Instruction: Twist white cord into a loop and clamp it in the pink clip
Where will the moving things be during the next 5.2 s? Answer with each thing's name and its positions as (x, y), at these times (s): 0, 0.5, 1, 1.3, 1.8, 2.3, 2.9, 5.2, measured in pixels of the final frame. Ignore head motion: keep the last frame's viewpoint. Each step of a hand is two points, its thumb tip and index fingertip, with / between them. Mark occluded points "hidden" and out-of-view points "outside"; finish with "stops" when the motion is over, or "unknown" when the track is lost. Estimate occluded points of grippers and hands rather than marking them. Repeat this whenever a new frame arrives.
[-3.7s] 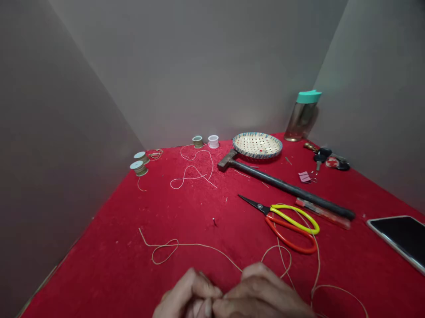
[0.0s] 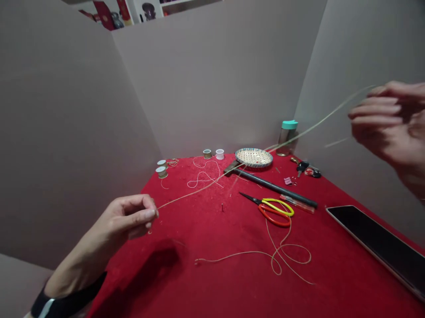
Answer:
long tan cord: (279, 146) (227, 164) (239, 224) (177, 226) (198, 229) (207, 229) (208, 173) (234, 226)
left hand: (161, 211)/(151, 222) (131, 195)/(127, 201) (136, 201)/(140, 211) (159, 204)/(164, 212) (177, 209)/(179, 219) (191, 210)/(193, 217) (222, 201)/(233, 215) (174, 193)/(162, 214)

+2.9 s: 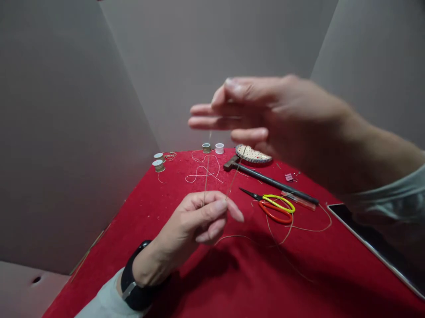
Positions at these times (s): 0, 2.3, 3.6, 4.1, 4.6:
long tan cord: (208, 168) (222, 233) (220, 152) (235, 142) (237, 183)
left hand: (228, 200)/(239, 216) (174, 191)/(159, 214) (189, 191)/(193, 212) (187, 189)/(175, 210) (192, 201)/(177, 226)
right hand: (228, 84)/(223, 101) (222, 169)/(219, 162) unknown

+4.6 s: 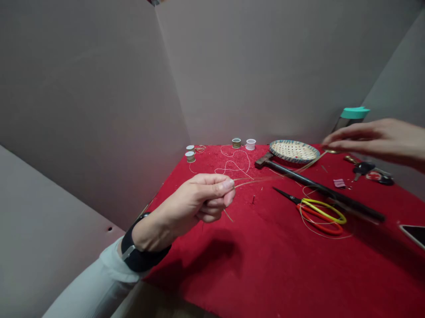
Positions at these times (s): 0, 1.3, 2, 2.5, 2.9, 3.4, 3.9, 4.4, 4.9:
long tan cord: (279, 177) (262, 202) (277, 208) (276, 208) (279, 205) (282, 204) (290, 199) (285, 192) (285, 195)
left hand: (236, 186)/(223, 205) (252, 195)/(241, 221) (260, 225)/(273, 258) (261, 230)/(288, 263) (247, 214)/(296, 255) (247, 223)/(284, 253) (251, 223)/(270, 231) (260, 220)/(288, 230) (271, 231)/(313, 251)
right hand: (327, 139)/(321, 145) (271, 201)/(284, 211) (287, 200)/(302, 209) (285, 193)/(300, 199) (285, 191)/(297, 198) (290, 185)/(302, 198) (289, 189)/(312, 203) (280, 183)/(308, 195) (290, 180)/(299, 191)

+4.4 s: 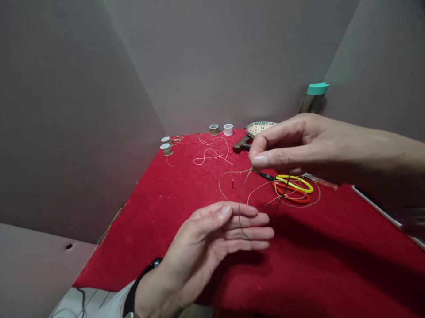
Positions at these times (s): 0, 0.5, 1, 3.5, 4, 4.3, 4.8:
long tan cord: (250, 175) (253, 178) (256, 189) (236, 134) (237, 161) (236, 180) (234, 245)
left hand: (232, 207)/(259, 213) (244, 217)/(282, 230) (252, 231)/(306, 255) (144, 189)/(139, 189) (142, 189)/(141, 183) unknown
right hand: (244, 165)/(273, 175) (256, 161)/(266, 171) (263, 160)/(273, 169) outside unknown

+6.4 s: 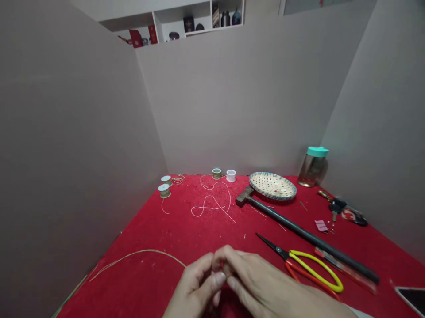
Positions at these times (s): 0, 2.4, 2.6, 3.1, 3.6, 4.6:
long tan cord: (159, 253) (136, 247) (141, 245) (144, 243) (142, 242) (184, 271)
loose piece of white cord: hidden (213, 186) (217, 184) (185, 194) (177, 200) (177, 200)
spool of white cord: (231, 176) (231, 176) (231, 176) (231, 176) (230, 176) (196, 215)
left hand: (230, 274)/(228, 282) (181, 218)/(185, 221) (186, 222)/(191, 227) (190, 224)/(192, 233) (190, 221)/(191, 229) (189, 224)/(198, 227)
right hand: (232, 282)/(220, 277) (219, 196)/(217, 192) (225, 209)/(224, 204) (180, 162)/(178, 159) (223, 172)/(223, 169) (205, 216)/(190, 200)

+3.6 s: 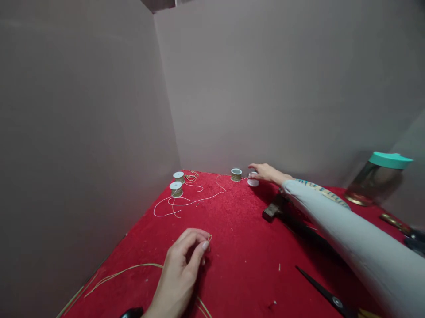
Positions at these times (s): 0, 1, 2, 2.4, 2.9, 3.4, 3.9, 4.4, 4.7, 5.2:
long tan cord: (146, 264) outside (179, 309) outside outside outside outside outside outside outside
spool of white cord: (253, 179) (221, 238) (300, 161) (273, 180) (235, 206) (242, 181) (281, 155) (359, 128) (261, 190) (250, 217)
left hand: (209, 239)/(209, 251) (211, 254)/(223, 256) (133, 195)/(139, 194) (134, 197)/(137, 196) (174, 214)/(173, 205) (179, 218)/(182, 237) (147, 199)/(154, 199) (136, 198)/(140, 197) (159, 205)/(161, 218) (131, 201)/(140, 212)
right hand: (246, 174)/(245, 170) (241, 251)/(218, 223) (308, 149)/(298, 157) unknown

